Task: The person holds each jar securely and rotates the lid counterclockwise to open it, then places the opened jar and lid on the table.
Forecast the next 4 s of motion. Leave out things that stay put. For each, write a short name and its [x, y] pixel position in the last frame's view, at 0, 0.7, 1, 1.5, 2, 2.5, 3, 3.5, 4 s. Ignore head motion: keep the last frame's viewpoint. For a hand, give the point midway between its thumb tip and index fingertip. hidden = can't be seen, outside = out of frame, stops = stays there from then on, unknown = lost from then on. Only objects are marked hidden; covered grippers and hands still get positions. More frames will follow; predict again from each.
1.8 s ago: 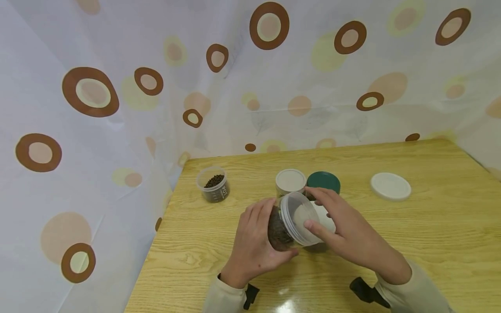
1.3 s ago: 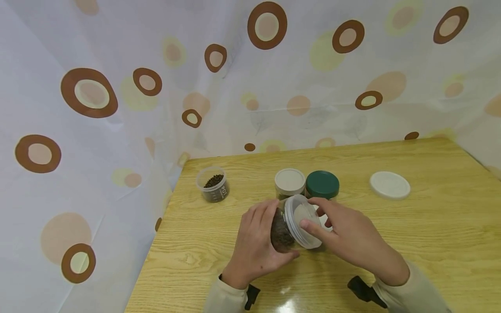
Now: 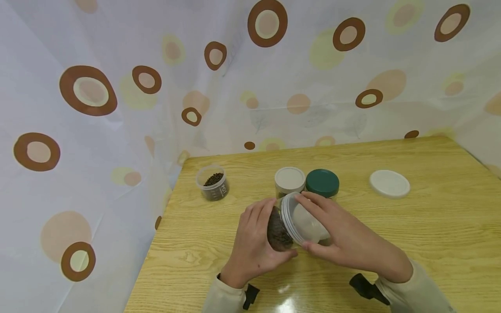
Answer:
right hand: [301, 216] [311, 205] [311, 206] [308, 210] [303, 219] [305, 221] [307, 214] [308, 209] [302, 216]

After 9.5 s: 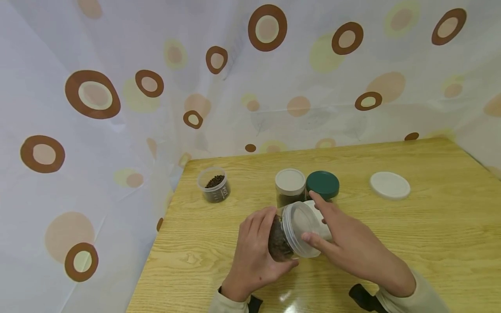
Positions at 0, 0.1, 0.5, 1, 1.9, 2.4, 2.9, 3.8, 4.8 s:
right hand: [309, 210] [309, 211] [305, 215] [302, 221] [302, 226] [308, 213] [304, 215] [303, 224] [309, 220]

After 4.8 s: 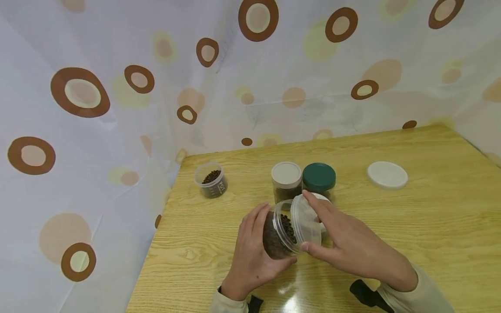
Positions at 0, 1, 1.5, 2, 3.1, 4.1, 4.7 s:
clear plastic jar of dark beans: [282, 230] [237, 216] [210, 208] [210, 208] [206, 206] stops
translucent plastic lid: [306, 223] [317, 225] [333, 218] [351, 213] [392, 201] [400, 204] [408, 202]
left hand: [288, 227] [241, 212] [216, 206] [211, 204] [203, 197] [230, 200] [259, 213]
right hand: [304, 214] [314, 215] [332, 211] [350, 205] [387, 197] [400, 205] [394, 197]

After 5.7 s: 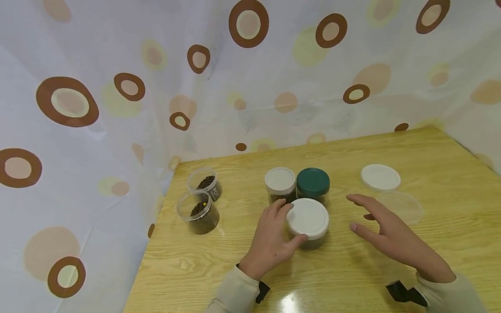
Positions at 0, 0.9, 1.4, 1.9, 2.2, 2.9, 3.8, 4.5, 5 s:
wide jar with ribbed white lid: [308, 223] [308, 222] [308, 222] [308, 222] [307, 224] [308, 228] [306, 232] [311, 233] [309, 227]
left hand: [303, 217] [312, 222] [313, 221] [313, 221] [312, 222] [310, 223] [306, 222] [313, 226] [305, 227]
right hand: [349, 208] [343, 211] [343, 213] [343, 214] [343, 217] [340, 221] [324, 219] [310, 230] [315, 220]

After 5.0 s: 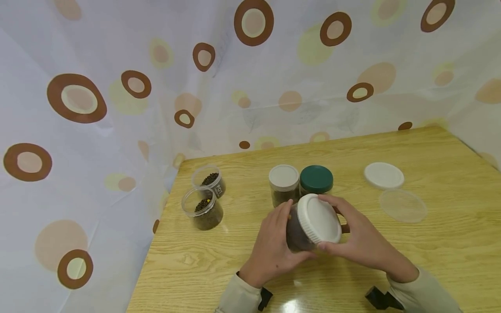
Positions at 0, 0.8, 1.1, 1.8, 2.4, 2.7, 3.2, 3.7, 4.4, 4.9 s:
wide jar with ribbed white lid: [312, 223] [306, 225] [307, 225] [302, 224] [299, 230] [298, 230] [295, 227] [298, 228] [296, 232] [294, 231]
left hand: [308, 224] [304, 225] [304, 226] [301, 225] [298, 228] [297, 229] [294, 226] [297, 225] [295, 230] [294, 230]
right hand: [319, 217] [315, 210] [312, 209] [306, 209] [300, 223] [300, 225] [306, 211] [307, 213] [304, 226] [303, 226]

